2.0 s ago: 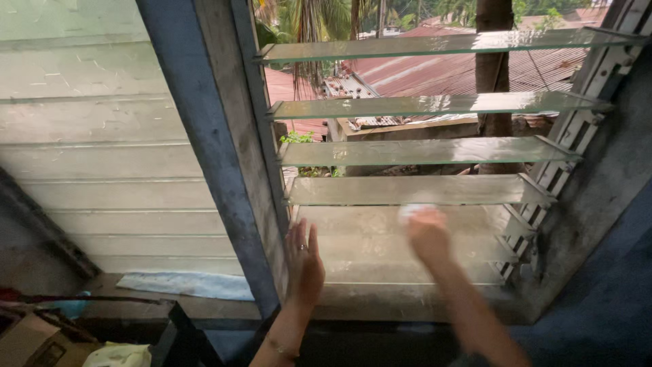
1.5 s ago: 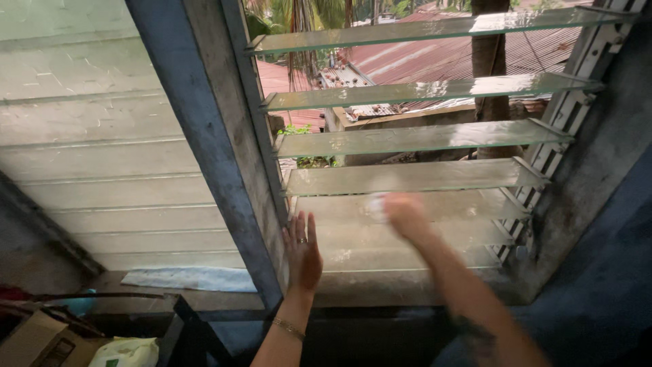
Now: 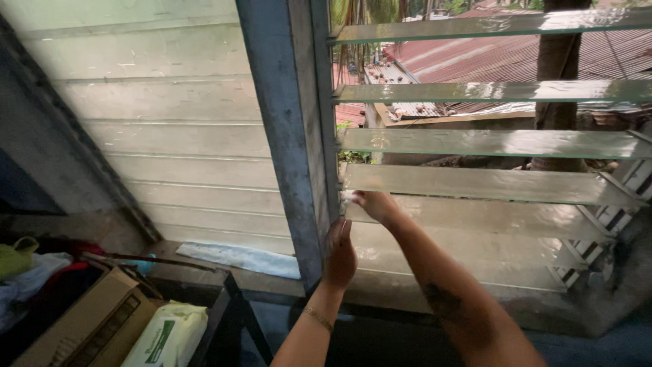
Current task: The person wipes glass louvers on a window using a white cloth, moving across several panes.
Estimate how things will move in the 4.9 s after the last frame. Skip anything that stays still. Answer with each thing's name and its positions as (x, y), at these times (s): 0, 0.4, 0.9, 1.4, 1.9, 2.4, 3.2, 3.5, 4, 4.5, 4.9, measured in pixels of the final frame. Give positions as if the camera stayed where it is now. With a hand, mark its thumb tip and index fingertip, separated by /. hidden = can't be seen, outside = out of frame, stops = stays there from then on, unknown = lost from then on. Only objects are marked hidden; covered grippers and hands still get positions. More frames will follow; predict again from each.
small white cloth: (347, 197) (342, 210) (341, 211) (463, 202) (346, 200) (342, 196) (491, 208) (428, 201) (557, 207) (541, 207) (538, 205)
right hand: (352, 199)/(353, 190) (352, 212)/(346, 211) (345, 210)/(343, 211) (466, 207)/(463, 202) (353, 212)/(354, 212) (339, 201)/(339, 206) (485, 206)/(488, 211) (429, 207)/(430, 211) (558, 219)/(563, 225) (549, 213)/(552, 219) (538, 206)/(547, 213)

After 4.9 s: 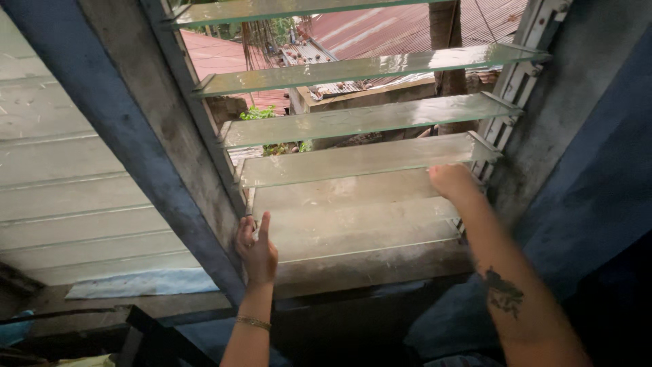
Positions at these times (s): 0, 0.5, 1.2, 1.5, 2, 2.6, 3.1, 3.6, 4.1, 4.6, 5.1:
small white cloth: (431, 171) (427, 172) (445, 172) (371, 188) (388, 188) (458, 181) (448, 181) (305, 207) (402, 192) (411, 191) (366, 198)
right hand: (430, 172)/(439, 177) (427, 181)/(430, 180) (449, 178)/(454, 178) (373, 201)/(370, 191) (362, 196)/(358, 190) (455, 188)/(455, 178) (449, 191)/(448, 183) (307, 224)/(308, 208) (413, 205)/(410, 200) (417, 199)/(416, 194) (376, 200)/(373, 197)

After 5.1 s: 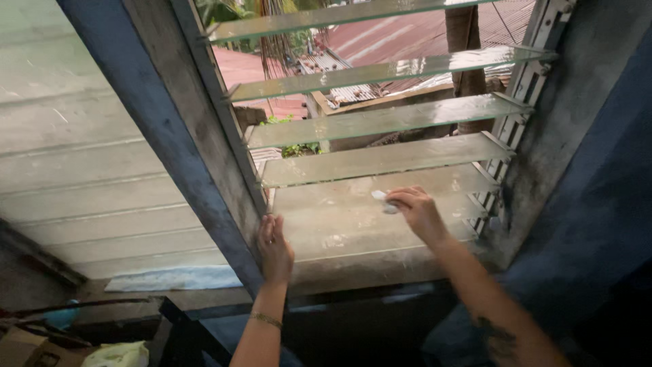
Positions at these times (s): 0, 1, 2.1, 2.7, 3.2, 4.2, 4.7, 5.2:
small white cloth: (385, 200) (425, 184) (272, 204) (272, 203) (273, 205) (300, 197) (462, 183) (423, 186)
right hand: (395, 202)/(392, 199) (420, 183)/(425, 183) (272, 200)/(271, 200) (277, 197)/(276, 197) (275, 198)/(276, 188) (305, 218)/(311, 203) (462, 189)/(464, 190) (419, 177)/(424, 181)

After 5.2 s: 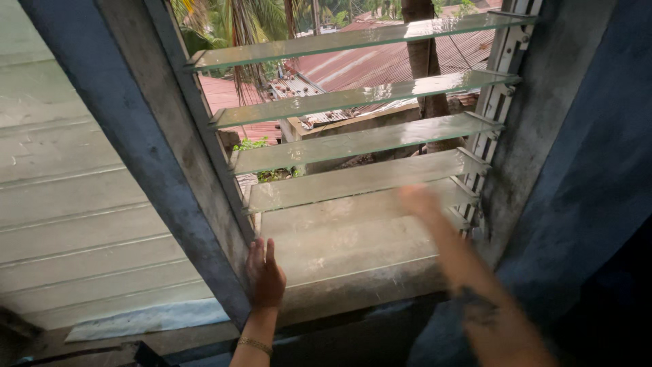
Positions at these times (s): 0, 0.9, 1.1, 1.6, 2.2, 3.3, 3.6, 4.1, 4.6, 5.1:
small white cloth: (404, 196) (467, 193) (440, 199) (451, 195) (259, 235) (445, 211) (438, 193) (453, 198) (459, 203) (450, 188)
left hand: (270, 260)/(270, 240) (270, 259)/(271, 241) (269, 261)/(269, 242) (269, 262)/(266, 240) (262, 266)/(259, 237) (324, 251)/(341, 221) (321, 253)/(340, 222) (326, 251)/(339, 222) stops
right hand: (400, 188)/(405, 191) (478, 206)/(480, 195) (445, 206)/(443, 204) (464, 203)/(463, 200) (269, 242)/(265, 241) (452, 210)/(446, 200) (442, 177)/(438, 174) (460, 186)/(456, 183) (463, 192)/(458, 188) (468, 195)/(464, 188)

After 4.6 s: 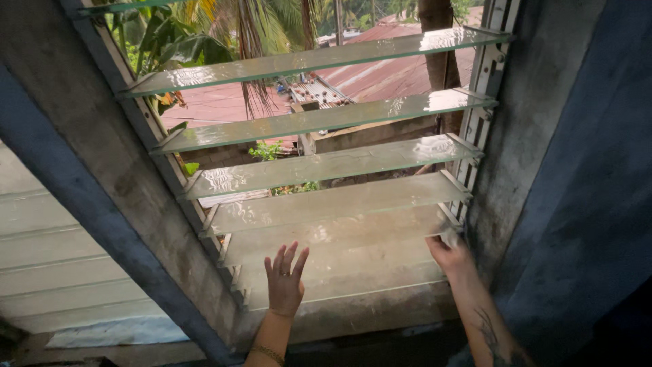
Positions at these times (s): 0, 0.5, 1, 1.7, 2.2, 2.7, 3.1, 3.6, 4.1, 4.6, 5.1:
small white cloth: (446, 234) (429, 221) (436, 220) (427, 214) (342, 232) (443, 248) (402, 240) (395, 237) (389, 234) (386, 233) (363, 241)
right hand: (452, 223)/(447, 218) (447, 231)/(443, 223) (454, 236)/(452, 237) (427, 217)/(425, 215) (352, 238)/(351, 240) (449, 240)/(447, 233) (417, 240)/(411, 235) (408, 232)/(398, 226) (400, 223)/(392, 218) (391, 218)/(385, 213) (370, 230)/(363, 225)

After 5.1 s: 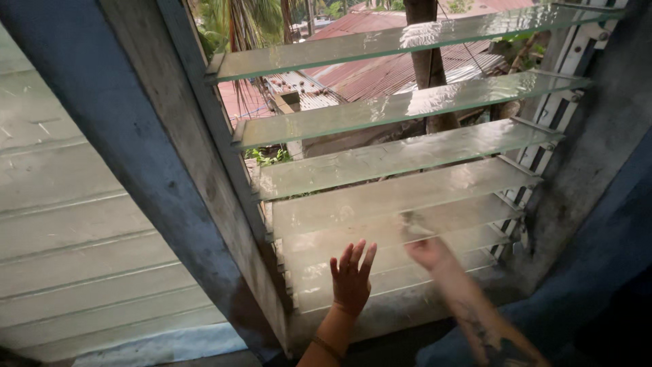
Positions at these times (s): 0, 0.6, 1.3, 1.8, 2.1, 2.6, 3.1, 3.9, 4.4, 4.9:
small white cloth: (415, 226) (400, 225) (401, 222) (373, 230) (477, 215) (448, 233) (427, 237) (505, 226) (465, 207) (435, 217)
right hand: (422, 215)/(413, 210) (405, 216)/(397, 211) (395, 208)/(386, 203) (371, 220)/(363, 214) (481, 200)/(476, 198) (448, 221)/(442, 221) (433, 232)/(425, 230) (497, 215)/(495, 214) (469, 192)/(465, 187) (444, 200)/(436, 196)

